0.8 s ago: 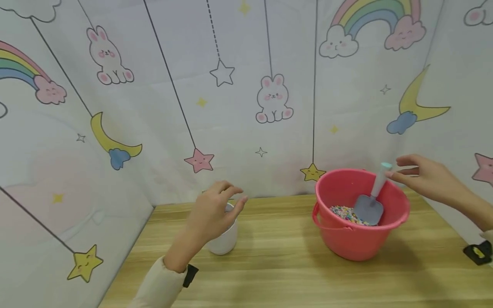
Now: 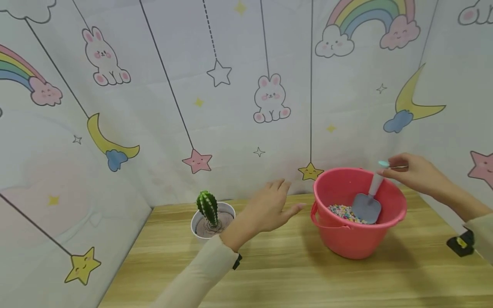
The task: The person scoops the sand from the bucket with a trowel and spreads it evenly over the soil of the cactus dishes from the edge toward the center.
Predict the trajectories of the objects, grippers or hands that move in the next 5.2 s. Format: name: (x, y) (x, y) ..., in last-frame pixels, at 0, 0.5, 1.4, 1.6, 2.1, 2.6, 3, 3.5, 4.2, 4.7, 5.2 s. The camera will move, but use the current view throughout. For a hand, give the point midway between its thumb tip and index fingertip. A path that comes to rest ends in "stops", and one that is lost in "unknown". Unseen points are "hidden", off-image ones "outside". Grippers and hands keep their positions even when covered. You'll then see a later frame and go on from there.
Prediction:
light blue plastic trowel: (370, 199) (370, 200) (370, 200) (370, 199) (365, 198) (357, 196) (357, 197) (343, 190) (337, 200) stops
left hand: (292, 192) (318, 195) (328, 194) stops
right hand: (378, 167) (377, 166) (371, 169) (370, 170) (357, 171) (338, 172) (338, 174) (333, 169) (325, 175) (324, 178) (325, 181)

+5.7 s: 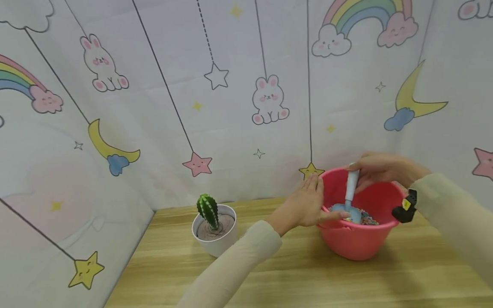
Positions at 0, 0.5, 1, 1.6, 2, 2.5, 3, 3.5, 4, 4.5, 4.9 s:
light blue plastic trowel: (348, 202) (355, 199) (358, 193) (369, 181) (372, 177) (373, 177) (373, 178) (373, 179) (370, 179) (369, 178) (366, 174)
right hand: (337, 174) (349, 170) (361, 167) (378, 156) (385, 153) (387, 153) (387, 155) (386, 156) (382, 156) (382, 155) (380, 152)

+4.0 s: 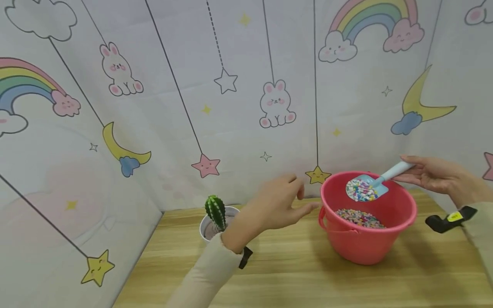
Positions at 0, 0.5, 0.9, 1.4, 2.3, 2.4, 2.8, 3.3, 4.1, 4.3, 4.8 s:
light blue plastic trowel: (377, 182) (377, 181) (373, 177) (360, 171) (344, 170) (341, 171) (331, 172) (313, 177) (289, 182) (282, 184) (265, 190)
left hand: (303, 203) (253, 195) (207, 195) (201, 213) (210, 221) stops
right hand: (390, 159) (390, 158) (387, 155) (375, 148) (355, 149) (352, 149) (340, 150) (323, 153) (301, 160) (294, 161) (277, 167)

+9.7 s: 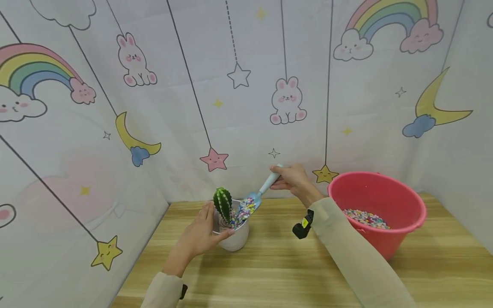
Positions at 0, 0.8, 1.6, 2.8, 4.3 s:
right hand: (267, 171) (268, 169) (265, 169) (257, 167) (265, 161)

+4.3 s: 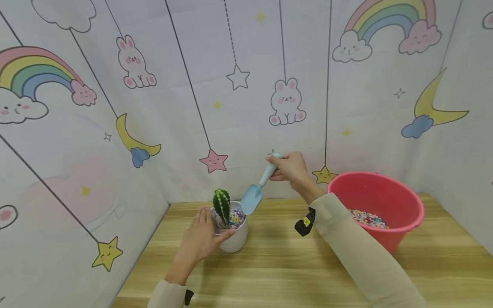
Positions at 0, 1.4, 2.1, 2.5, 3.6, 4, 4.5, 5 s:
light blue plastic trowel: (259, 187) (317, 168) (351, 166) (362, 171) (360, 183) (359, 190) (355, 200) (354, 206)
left hand: (218, 217) (266, 212) (304, 206) unknown
right hand: (264, 161) (329, 136) (363, 135) (369, 137) (357, 154) (352, 163) (349, 174) (342, 182)

